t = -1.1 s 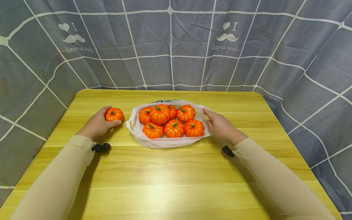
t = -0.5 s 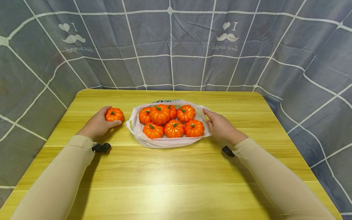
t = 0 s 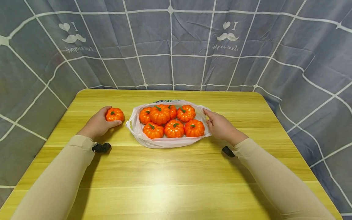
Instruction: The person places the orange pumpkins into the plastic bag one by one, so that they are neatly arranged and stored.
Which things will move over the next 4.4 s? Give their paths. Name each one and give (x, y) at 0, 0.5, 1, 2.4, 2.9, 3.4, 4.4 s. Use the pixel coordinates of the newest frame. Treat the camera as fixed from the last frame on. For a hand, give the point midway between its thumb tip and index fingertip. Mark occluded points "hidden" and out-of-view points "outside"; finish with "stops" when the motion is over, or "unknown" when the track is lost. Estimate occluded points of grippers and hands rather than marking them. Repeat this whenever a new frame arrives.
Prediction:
small orange pumpkin: (115, 116) (115, 115) (114, 113) (177, 105) (183, 111) (184, 114) hidden
left hand: (113, 114) (114, 114) (114, 110) (179, 104) (183, 109) (184, 113) unknown

